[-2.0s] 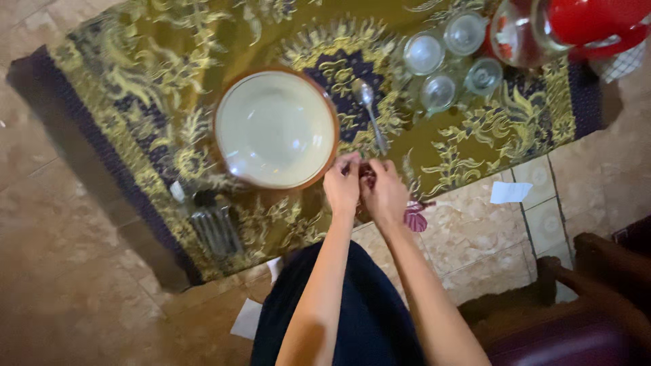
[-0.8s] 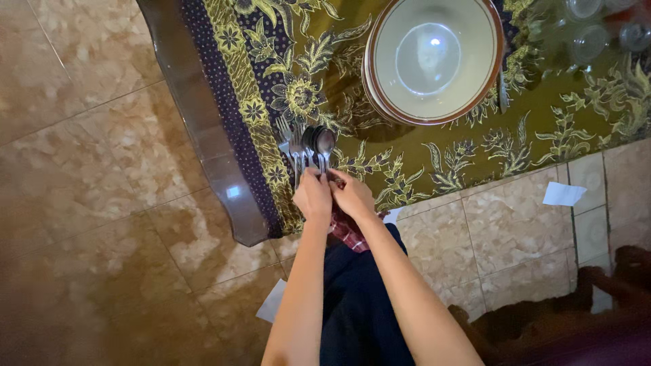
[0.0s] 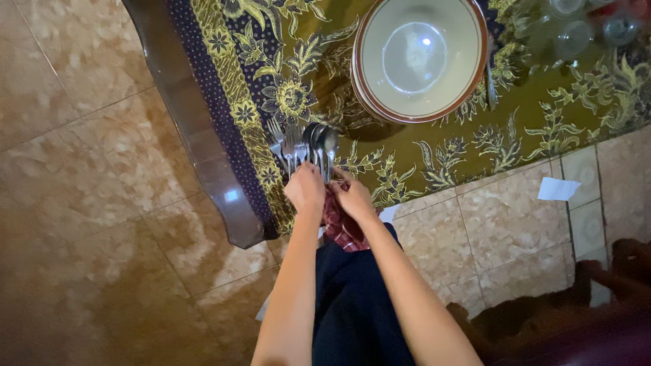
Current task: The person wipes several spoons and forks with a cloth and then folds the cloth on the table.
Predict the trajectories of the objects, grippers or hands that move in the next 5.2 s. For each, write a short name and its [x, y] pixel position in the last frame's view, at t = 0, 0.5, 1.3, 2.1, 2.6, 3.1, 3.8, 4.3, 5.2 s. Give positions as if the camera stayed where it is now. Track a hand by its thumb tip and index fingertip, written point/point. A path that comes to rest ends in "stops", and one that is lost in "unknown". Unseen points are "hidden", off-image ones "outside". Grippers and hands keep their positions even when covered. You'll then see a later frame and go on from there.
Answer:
red checked cloth: [344, 228] [380, 198] [525, 303] outside outside outside [580, 347] [558, 338] [521, 314]
metal spoon: [330, 159] [347, 199] outside hidden hidden hidden hidden hidden hidden
left hand: [317, 167]/[314, 171] [331, 192]/[327, 190] [410, 306]/[406, 293] [455, 360]/[443, 332] outside outside [514, 322]/[472, 289] [525, 307]/[462, 224] [516, 304]/[479, 245]
right hand: [331, 183]/[335, 168] [368, 201]/[387, 185] [502, 296]/[529, 271] outside outside outside outside outside outside/[625, 329]

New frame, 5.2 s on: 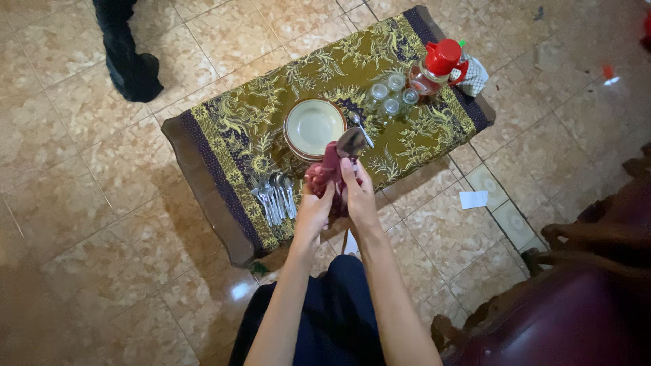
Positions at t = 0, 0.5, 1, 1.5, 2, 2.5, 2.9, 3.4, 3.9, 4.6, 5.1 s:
red checked cloth: [328, 177] [330, 215] [327, 223] [327, 219] [325, 215] [325, 214] [324, 214] [327, 221] [358, 219] [400, 201] [388, 189]
metal spoon: [347, 155] [349, 152] [339, 148] [336, 146] [329, 145] [325, 141] [316, 139] [290, 136] [315, 144] [380, 135] [366, 140]
left hand: [331, 180]/[325, 175] [345, 151]/[332, 144] [334, 140]/[331, 140] [329, 131]/[326, 134] [322, 123]/[320, 129] [317, 117]/[317, 120] [305, 110]/[315, 121] [265, 101]/[278, 104] [294, 118]/[305, 123] [361, 154]/[365, 156] [361, 180]/[358, 174]
right hand: [346, 161]/[333, 157] [350, 164]/[340, 167] [339, 160]/[327, 164] [336, 159]/[324, 164] [332, 163]/[323, 171] [327, 165]/[320, 174] [323, 168]/[321, 181] [324, 186]/[324, 196] [346, 179]/[340, 177] [392, 174]/[390, 177] [379, 169]/[379, 172]

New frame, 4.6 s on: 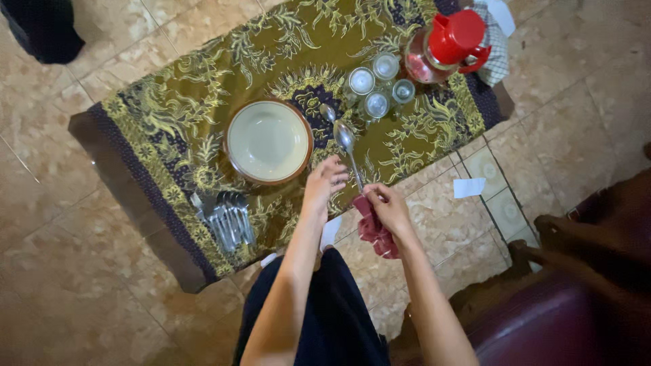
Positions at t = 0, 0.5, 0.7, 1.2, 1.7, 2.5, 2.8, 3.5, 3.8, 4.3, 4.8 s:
red checked cloth: [373, 228] [366, 188] [366, 188] [370, 191] [371, 191] [340, 214] [307, 256] [292, 245] [295, 244] [266, 261] [260, 308]
metal spoon: [350, 155] [339, 128] [335, 126] [334, 127] [333, 127] [328, 132] stops
metal spoon: hidden hidden hidden hidden hidden hidden [247, 218] [251, 211] [250, 212] [248, 221] [234, 252]
left hand: [329, 162]/[335, 158] [335, 168]/[334, 157] [337, 166]/[332, 157] [340, 153]/[334, 153] [339, 152]/[336, 154] [313, 201]/[316, 199] [265, 230]/[269, 228] [254, 244]/[258, 226] [257, 244]/[258, 224] [247, 232]/[257, 227] [231, 263]/[245, 257]
right hand: [367, 191]/[365, 190] [358, 161]/[358, 161] [355, 159]/[355, 160] [351, 161]/[354, 162] [349, 161]/[357, 161] [337, 196]/[339, 194] [298, 222]/[300, 222] [253, 224]/[263, 219] [255, 223]/[263, 223] [250, 234]/[256, 232] [262, 285]/[268, 271]

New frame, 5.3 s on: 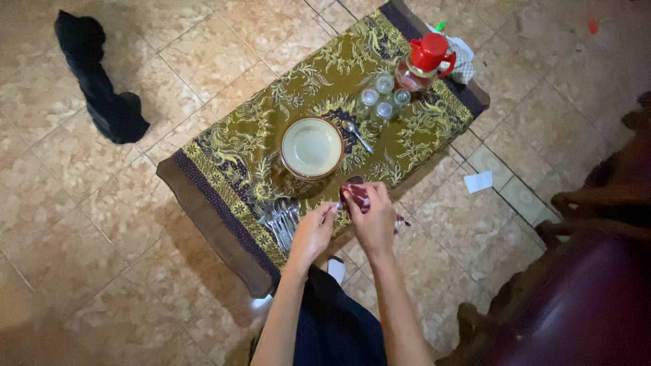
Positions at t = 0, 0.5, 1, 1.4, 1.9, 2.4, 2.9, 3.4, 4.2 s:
red checked cloth: [357, 198] [394, 168] [401, 171] [396, 149] [386, 156] [370, 158] [355, 166] [367, 180] [363, 206]
metal spoon: [342, 200] [369, 180] [380, 174] [395, 167] [394, 161] [385, 156] [377, 143] [383, 142] [362, 153]
left hand: [333, 208]/[335, 204] [364, 189]/[364, 182] [373, 185]/[374, 179] [384, 180]/[392, 186] [382, 173]/[373, 173] [380, 170]/[361, 162] [371, 164]/[355, 164] [375, 162]/[348, 164] [366, 148]/[355, 145]
right hand: [347, 191]/[358, 186] [384, 162]/[392, 156] [398, 142]/[401, 136] [441, 115]/[427, 103] [456, 128]/[400, 122] [425, 135]/[386, 130] [389, 148]/[366, 145] [388, 145]/[372, 145] [365, 157]/[352, 155]

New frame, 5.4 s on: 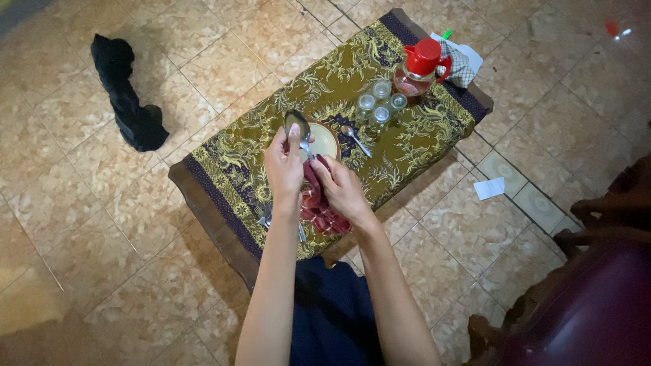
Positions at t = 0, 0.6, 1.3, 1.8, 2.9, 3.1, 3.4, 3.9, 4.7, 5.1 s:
red checked cloth: [320, 203] [320, 207] [331, 212] [307, 193] [382, 213] [384, 199] [382, 186] [387, 182] [392, 177] [381, 186]
metal spoon: [304, 145] [296, 145] [262, 140] [266, 158] [358, 165] [356, 169] [352, 169] [351, 170] [353, 168] [355, 173]
left hand: [295, 127]/[306, 130] [281, 121]/[293, 127] [232, 117]/[246, 120] [251, 142]/[256, 136] [360, 176]/[361, 175] [358, 176]/[357, 176] [354, 175]/[354, 176] [354, 186]/[353, 186] [358, 181]/[357, 183] [360, 185]/[360, 186]
right hand: [315, 163]/[316, 170] [311, 169]/[311, 175] [322, 174]/[318, 179] [295, 194]/[295, 181] [377, 197]/[376, 198] [382, 189]/[379, 184] [373, 181]/[373, 176] [361, 178]/[363, 167] [361, 176]/[360, 167] [371, 177]/[370, 175]

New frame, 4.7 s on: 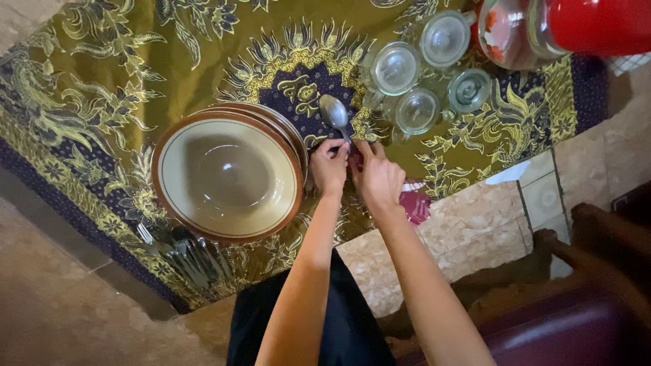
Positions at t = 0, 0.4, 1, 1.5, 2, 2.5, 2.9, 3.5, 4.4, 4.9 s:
red checked cloth: [409, 202] [384, 201] [385, 199] [390, 207] [412, 203] [387, 226] [344, 215] [367, 222] stops
metal spoon: [343, 132] [345, 136] [349, 129] [346, 133] [340, 128] [358, 138] stops
white checked cloth: [631, 62] [631, 62] [631, 62] [631, 62] [631, 62] [631, 62] [631, 62] [631, 62] outside [549, 279]
left hand: [346, 145]/[344, 143] [348, 144]/[347, 143] [350, 139]/[351, 139] [349, 148]/[342, 147] [347, 155]/[340, 139] [333, 196]/[330, 180] [374, 210]/[371, 191] [509, 125]/[510, 122] [555, 121]/[531, 117] [507, 228]/[509, 208]
right hand: [353, 161]/[357, 140] [371, 163]/[370, 152] [369, 163]/[369, 152] [358, 166]/[360, 145] [357, 160]/[355, 133] [346, 177]/[353, 176] [380, 207]/[377, 197] [562, 111]/[563, 105] outside [549, 317]/[557, 285]

